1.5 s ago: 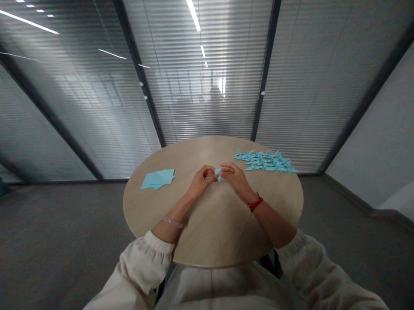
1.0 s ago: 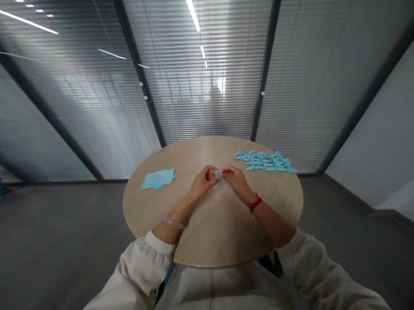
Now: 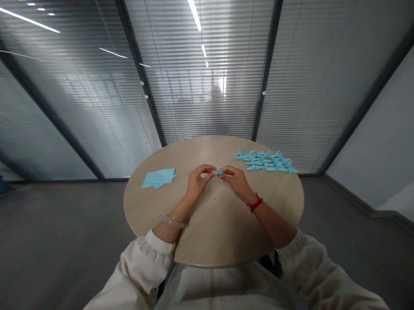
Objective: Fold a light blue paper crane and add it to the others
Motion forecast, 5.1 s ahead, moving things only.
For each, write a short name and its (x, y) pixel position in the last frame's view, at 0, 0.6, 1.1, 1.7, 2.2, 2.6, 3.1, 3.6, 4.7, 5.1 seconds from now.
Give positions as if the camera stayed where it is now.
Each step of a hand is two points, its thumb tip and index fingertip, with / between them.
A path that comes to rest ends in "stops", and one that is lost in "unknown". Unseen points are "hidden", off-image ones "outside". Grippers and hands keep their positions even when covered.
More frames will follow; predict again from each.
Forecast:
right hand: (217, 176)/(217, 174) (218, 175)/(216, 173) (217, 175)/(217, 173) (218, 176)/(218, 173) (218, 177)/(216, 177) (214, 183)/(216, 182) (215, 182)/(214, 188) (215, 178)/(216, 185) (220, 175)/(220, 179) (219, 176)/(222, 171)

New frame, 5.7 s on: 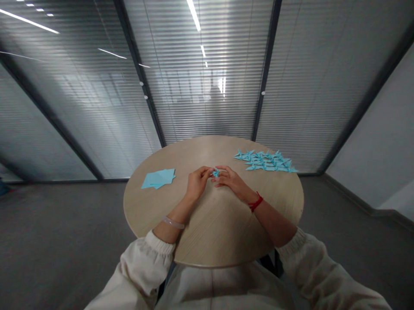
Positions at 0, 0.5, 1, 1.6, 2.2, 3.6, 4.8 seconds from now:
left hand: (213, 170)/(215, 172) (212, 168)/(212, 171) (209, 164)/(209, 170) (215, 170)/(213, 169) (218, 175)/(217, 177) (217, 175)/(215, 180) (213, 178)/(213, 183)
right hand: (216, 179)/(216, 169) (217, 178)/(217, 168) (219, 180)/(220, 174) (218, 177)/(220, 181) (222, 174)/(225, 182) (224, 173)/(225, 180) (228, 178)/(228, 182)

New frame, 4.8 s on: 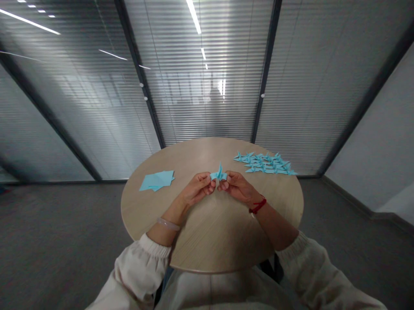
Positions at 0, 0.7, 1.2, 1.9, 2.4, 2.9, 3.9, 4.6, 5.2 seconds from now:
light blue paper crane: (219, 175) (219, 176) (218, 176) (215, 181) (214, 182) (215, 182) (215, 183) stops
left hand: (212, 180)/(212, 185) (206, 176)/(205, 188) (208, 168)/(212, 170) (216, 175)/(214, 178) (217, 175)/(215, 179) (219, 177)/(216, 181) (220, 177)/(214, 183) (219, 178)/(214, 184) (217, 181)/(213, 186)
right hand: (227, 179)/(227, 184) (230, 176)/(232, 183) (226, 176)/(229, 185) (223, 173)/(219, 172) (220, 179)/(218, 177) (218, 179)/(220, 176) (218, 177)/(216, 177) (219, 177)/(217, 178) (220, 179)/(218, 181)

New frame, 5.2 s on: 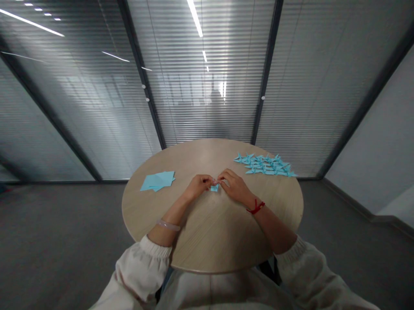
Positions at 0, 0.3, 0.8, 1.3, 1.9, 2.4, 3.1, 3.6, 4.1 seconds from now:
left hand: (218, 182)/(213, 188) (219, 181)/(215, 186) (219, 179)/(216, 185) (218, 178)/(216, 183) (219, 177)/(216, 182) (218, 176)/(215, 182) (218, 178)/(216, 183) (217, 179)/(217, 182) (215, 175)/(215, 180)

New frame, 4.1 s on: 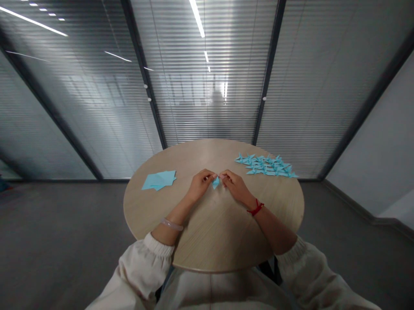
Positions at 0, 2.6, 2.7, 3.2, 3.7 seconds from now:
left hand: (216, 175)/(216, 180) (213, 178)/(216, 181) (213, 178)/(216, 181) (212, 179)/(215, 181) (212, 186)/(209, 177)
right hand: (222, 176)/(220, 180) (246, 159)/(248, 159) (246, 159)/(248, 159) (245, 156)/(249, 158) (220, 188)/(222, 179)

